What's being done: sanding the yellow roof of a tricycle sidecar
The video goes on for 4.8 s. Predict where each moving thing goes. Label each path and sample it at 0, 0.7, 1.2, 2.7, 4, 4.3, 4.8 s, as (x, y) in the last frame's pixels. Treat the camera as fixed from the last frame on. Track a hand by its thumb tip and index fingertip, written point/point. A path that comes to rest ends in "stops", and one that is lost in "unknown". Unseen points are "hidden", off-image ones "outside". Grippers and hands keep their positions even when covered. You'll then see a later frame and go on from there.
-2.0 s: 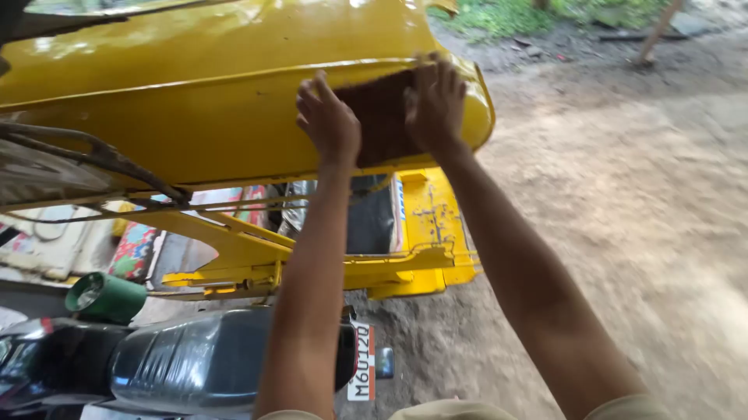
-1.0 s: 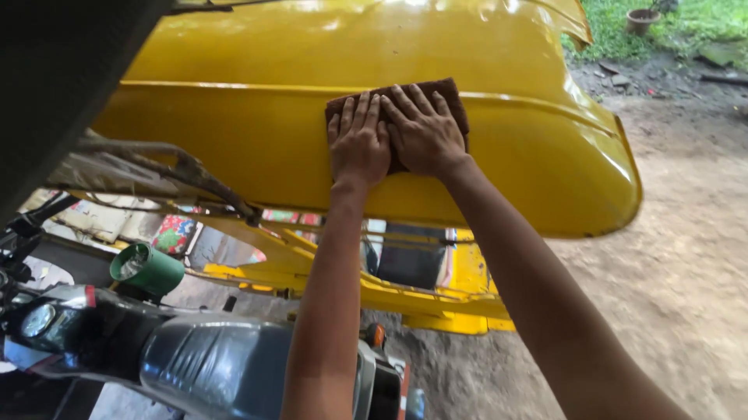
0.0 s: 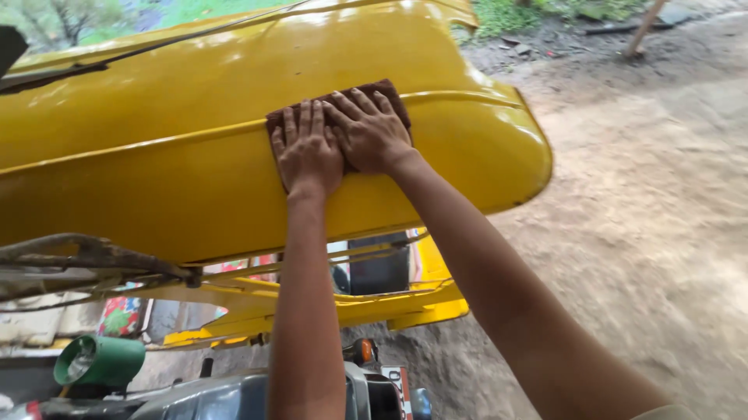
brown sanding pad: (339, 131) (493, 147) (453, 121) (361, 38) (460, 0) (396, 0) (374, 16)
left hand: (329, 129)/(315, 102) (490, 139)/(485, 111) (446, 109)/(438, 84) (354, 35)/(330, 24) outside outside (377, 3)/(352, 5)
right hand: (332, 130)/(325, 101) (493, 145)/(492, 113) (454, 114)/(450, 86) (364, 31)/(343, 18) outside outside (376, 7)/(355, 11)

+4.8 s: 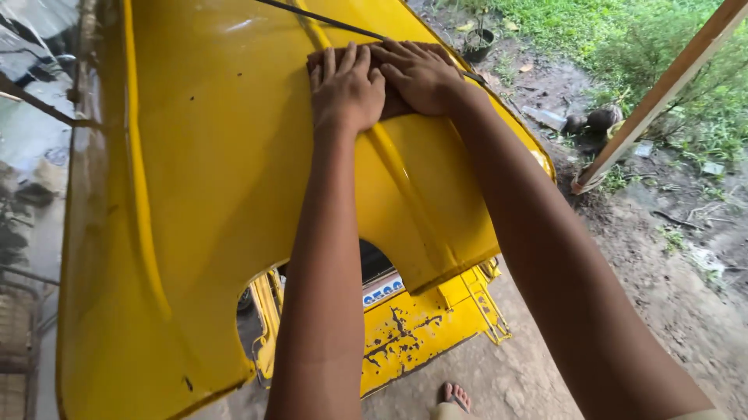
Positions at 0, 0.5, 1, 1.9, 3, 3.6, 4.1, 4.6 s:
brown sanding pad: (381, 82) (440, 161) (473, 185) (379, 80) (408, 9) outside outside outside
left hand: (378, 71)/(363, 44) (434, 156)/(414, 113) (467, 182)/(450, 140) (367, 80)/(340, 58) outside outside outside outside
right hand: (386, 74)/(373, 55) (441, 151)/(429, 110) (472, 181)/(463, 136) (382, 77)/(362, 57) outside outside outside outside

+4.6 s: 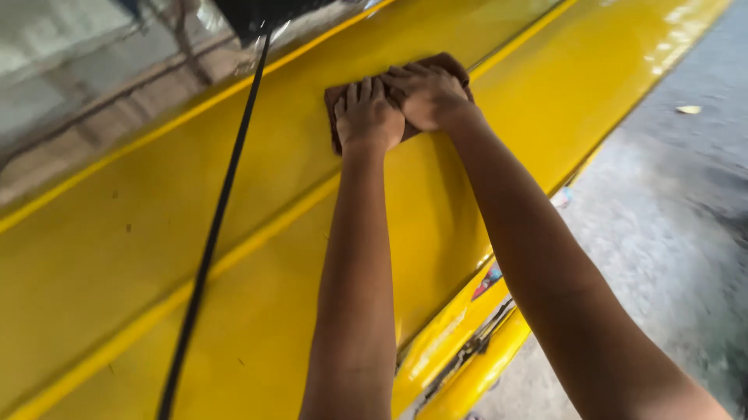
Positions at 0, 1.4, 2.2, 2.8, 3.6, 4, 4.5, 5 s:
brown sanding pad: (399, 102) (429, 279) (468, 84) (487, 112) (519, 173) (515, 180) (512, 182) (509, 177)
left hand: (388, 102)/(374, 73) (426, 280)/(398, 243) (462, 80)/(435, 62) (483, 110)/(456, 89) (518, 174)/(495, 141) (515, 183)/(490, 148) stops
right hand: (386, 94)/(382, 73) (432, 281)/(413, 241) (468, 76)/(446, 57) (489, 106)/(469, 82) (521, 172)/(506, 134) (516, 178)/(501, 141) stops

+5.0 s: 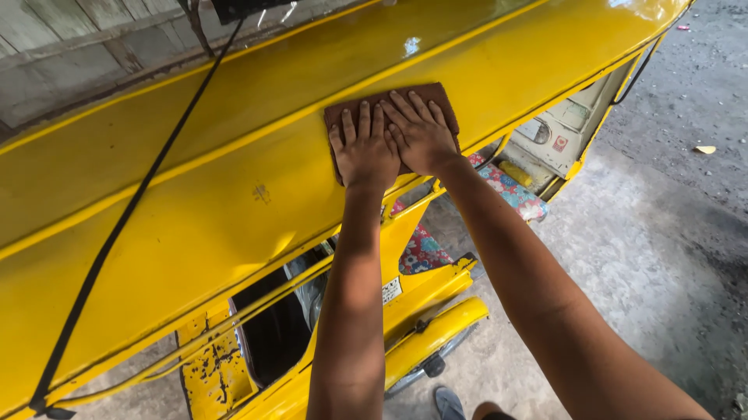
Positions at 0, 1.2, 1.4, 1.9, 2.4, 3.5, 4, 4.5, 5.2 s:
brown sanding pad: (392, 132) (380, 35) (380, 40) (423, 71) (472, 104) (432, 32) (443, 45) (473, 92) (473, 47)
left hand: (387, 132)/(377, 106) (377, 32)/(365, 19) (379, 36)/(365, 22) (420, 70)/(404, 54) (473, 104)/(459, 84) (428, 28)/(415, 18) (437, 43)/(423, 32) (470, 88)/(458, 73) (470, 42)/(456, 30)
right hand: (392, 133)/(385, 103) (375, 30)/(367, 16) (376, 36)/(368, 20) (422, 65)/(411, 49) (475, 108)/(468, 79) (433, 25)/(423, 13) (444, 38)/(433, 28) (480, 88)/(469, 72) (473, 37)/(463, 29)

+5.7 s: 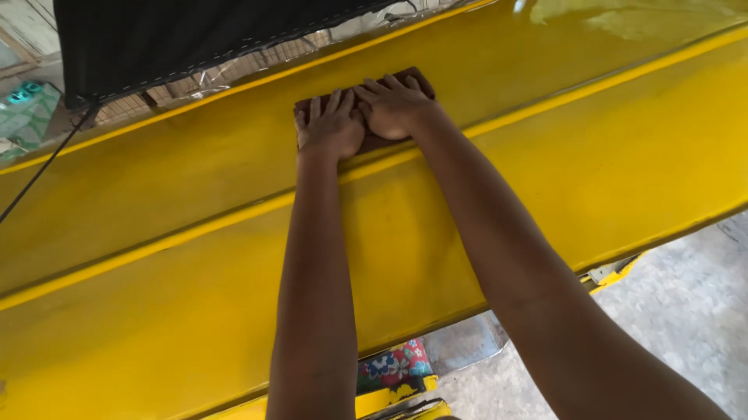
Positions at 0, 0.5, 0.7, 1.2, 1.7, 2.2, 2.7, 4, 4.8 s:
brown sanding pad: (365, 114) (354, 135) (345, 175) (363, 235) (378, 141) (349, 101) (338, 148) (357, 163) (347, 125)
left hand: (357, 111)/(349, 88) (341, 136)/(336, 109) (330, 177)/(326, 145) (355, 239)/(349, 199) (366, 141)/(361, 113) (344, 98)/(337, 80) (326, 151)/(324, 124) (349, 158)/(345, 130) (341, 124)/(337, 104)
right hand: (358, 108)/(355, 82) (343, 134)/(343, 105) (335, 175)/(339, 139) (358, 238)/(357, 196) (368, 136)/(368, 108) (343, 94)/(341, 73) (330, 143)/(329, 120) (349, 150)/(351, 127) (342, 119)/(342, 97)

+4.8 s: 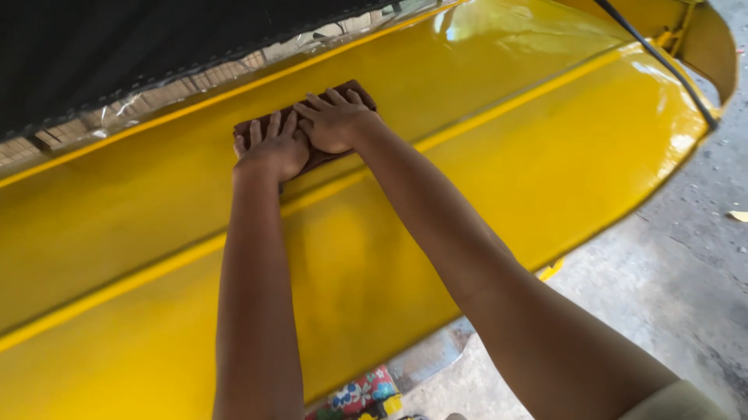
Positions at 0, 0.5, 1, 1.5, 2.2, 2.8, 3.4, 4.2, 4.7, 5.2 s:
brown sanding pad: (307, 133) (319, 209) (340, 254) (340, 168) (322, 110) (342, 199) (392, 243) (390, 94) (382, 82) (423, 137)
left hand: (300, 131)/(293, 110) (313, 221)/(303, 181) (337, 265)/(329, 222) (332, 170)/(326, 140) (319, 113)/(312, 93) (338, 208)/(330, 171) (390, 253)/(385, 211) (387, 96)/(377, 77) (380, 86)/(370, 67) (423, 144)/(411, 115)
right hand: (301, 126)/(297, 103) (309, 208)/(305, 172) (337, 258)/(331, 214) (333, 159)/(333, 135) (319, 107)/(314, 84) (338, 198)/(335, 164) (392, 244)/(393, 201) (386, 88)/(379, 68) (380, 77)/(370, 60) (424, 132)/(415, 106)

